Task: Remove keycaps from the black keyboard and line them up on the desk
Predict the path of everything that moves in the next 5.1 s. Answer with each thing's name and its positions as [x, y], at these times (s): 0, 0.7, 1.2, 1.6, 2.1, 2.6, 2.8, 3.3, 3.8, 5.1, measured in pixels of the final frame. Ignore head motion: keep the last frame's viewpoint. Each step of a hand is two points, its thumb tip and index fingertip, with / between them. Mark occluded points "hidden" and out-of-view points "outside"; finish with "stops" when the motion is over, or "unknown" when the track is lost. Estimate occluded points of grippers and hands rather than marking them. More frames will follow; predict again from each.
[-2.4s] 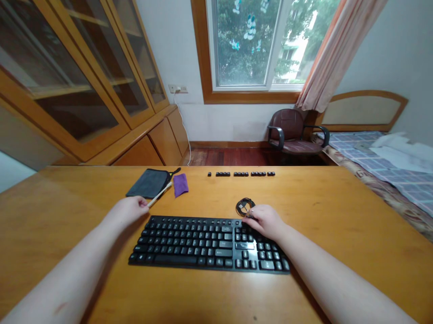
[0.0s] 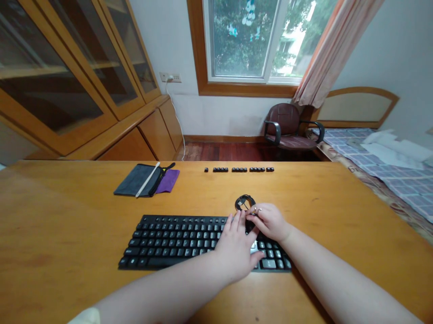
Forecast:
keycap puller tool: [256, 212] [267, 203] [268, 203] [267, 204] [265, 205] [264, 203] [266, 203] [254, 214] [254, 212] [285, 166]
black keycap: hidden hidden [247, 214] [246, 213] [243, 217] [242, 216] [242, 214] [241, 208] [242, 207] [280, 169]
left hand: [266, 257]/[261, 223] [261, 246]/[257, 224] [245, 220]/[248, 211] [245, 218]/[247, 210] [249, 223]/[245, 205] [249, 222]/[250, 213] [247, 218]/[249, 213] [242, 212]/[240, 196] [242, 214]/[238, 200] [243, 219]/[243, 206]
right hand: [249, 217]/[247, 218] [260, 204]/[256, 206] [260, 206]/[254, 206] [255, 206]/[251, 208] [254, 208]/[251, 212] [253, 207]/[251, 214] [256, 204]/[253, 211] [247, 216]/[240, 205] [245, 211]/[241, 205] [281, 170]/[282, 167]

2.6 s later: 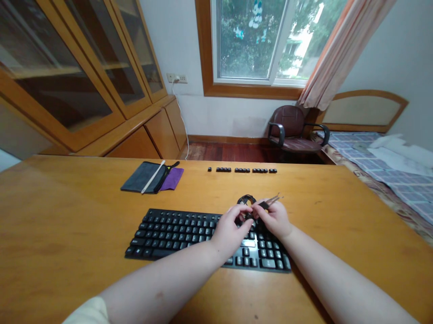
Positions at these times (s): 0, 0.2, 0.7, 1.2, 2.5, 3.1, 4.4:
keycap puller tool: [266, 203] [268, 203] [256, 214] [256, 212] [288, 168] [286, 167] [285, 168]
black keycap: [244, 215] [245, 214] [243, 208] [244, 207] [282, 171] [279, 171] [278, 171]
left hand: [251, 221]/[252, 212] [249, 217]/[251, 213] [244, 211]/[242, 196] [244, 213]/[241, 199] [245, 219]/[245, 205] [245, 220]/[247, 206] [246, 221]/[249, 208]
right hand: [256, 207]/[253, 214] [258, 204]/[255, 211] [249, 216]/[242, 204] [247, 210]/[243, 204] [284, 171]/[285, 169] [280, 172]/[281, 169] [280, 173]/[280, 170]

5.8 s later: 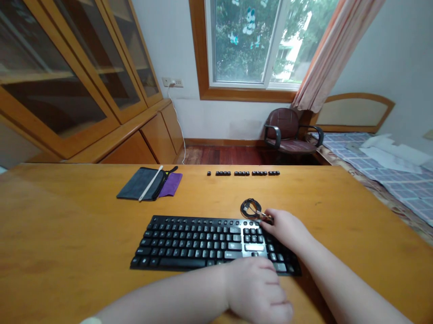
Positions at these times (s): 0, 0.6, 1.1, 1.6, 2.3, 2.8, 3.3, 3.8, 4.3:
black keyboard: [216, 244] [297, 216] [298, 221] stops
keycap puller tool: [266, 217] [325, 195] [272, 194] [247, 198] [241, 202] [242, 207] [241, 206] [240, 204] [241, 202]
coiled black USB cable: [251, 209] [308, 190] stops
left hand: [284, 310]/[278, 313] [261, 244]/[254, 218] [262, 246]/[256, 224] [269, 256]/[265, 227] [268, 256]/[265, 227] [268, 256]/[264, 227] [268, 257]/[264, 227] [268, 255]/[264, 227] [235, 215]/[239, 213]
right hand: [262, 222]/[266, 223] [322, 198]/[324, 199] [268, 191]/[261, 201] [237, 202]/[236, 205] [231, 212]/[231, 213] stops

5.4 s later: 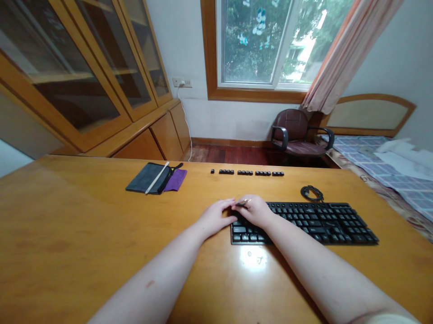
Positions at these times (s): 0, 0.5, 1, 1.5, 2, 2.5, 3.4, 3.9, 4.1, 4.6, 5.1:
black keycap: hidden [231, 206] [229, 205] [228, 203] [227, 200] [229, 200] [212, 191] [210, 177] stops
left hand: [235, 219]/[238, 203] [235, 213]/[235, 203] [233, 211]/[234, 204] [232, 208]/[232, 202] [229, 203]/[231, 197] [230, 203]/[230, 199] [214, 192]/[215, 189] [211, 179]/[211, 176] stops

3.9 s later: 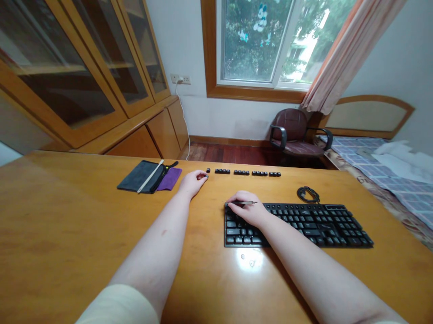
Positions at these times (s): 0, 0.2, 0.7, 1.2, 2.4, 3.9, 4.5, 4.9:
keycap puller tool: [241, 203] [240, 203] [241, 203] [242, 202] [242, 202] [241, 194] [237, 203] [250, 196]
left hand: [207, 178]/[207, 175] [206, 177]/[206, 175] [205, 178]/[206, 175] [206, 178]/[206, 177] [207, 176]/[207, 178] [235, 213]/[235, 202] [236, 217]/[238, 208] [238, 218]/[237, 206]
right hand: [230, 205]/[227, 205] [229, 204]/[227, 204] [230, 204]/[227, 204] [230, 204]/[228, 205] [229, 204]/[228, 206] [231, 198]/[236, 204] [229, 211]/[232, 214] [239, 196]/[242, 203]

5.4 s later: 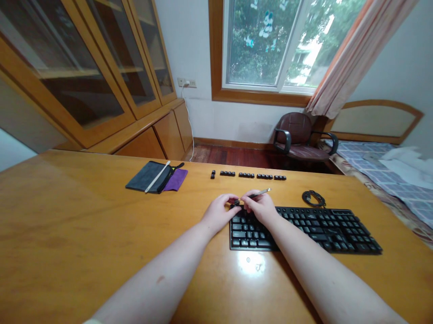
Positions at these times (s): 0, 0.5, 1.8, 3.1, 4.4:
keycap puller tool: [255, 196] [256, 198] [253, 205] stops
black keycap: [236, 203] [236, 202] [233, 200] [223, 184] [218, 178]
left hand: [239, 209]/[238, 200] [236, 205]/[236, 200] [233, 199]/[236, 199] [224, 185]/[225, 182] [217, 181]/[219, 178]
right hand: [241, 198]/[242, 202] [240, 198]/[240, 204] [238, 204]/[233, 204] [238, 202]/[237, 208] [238, 202]/[237, 208]

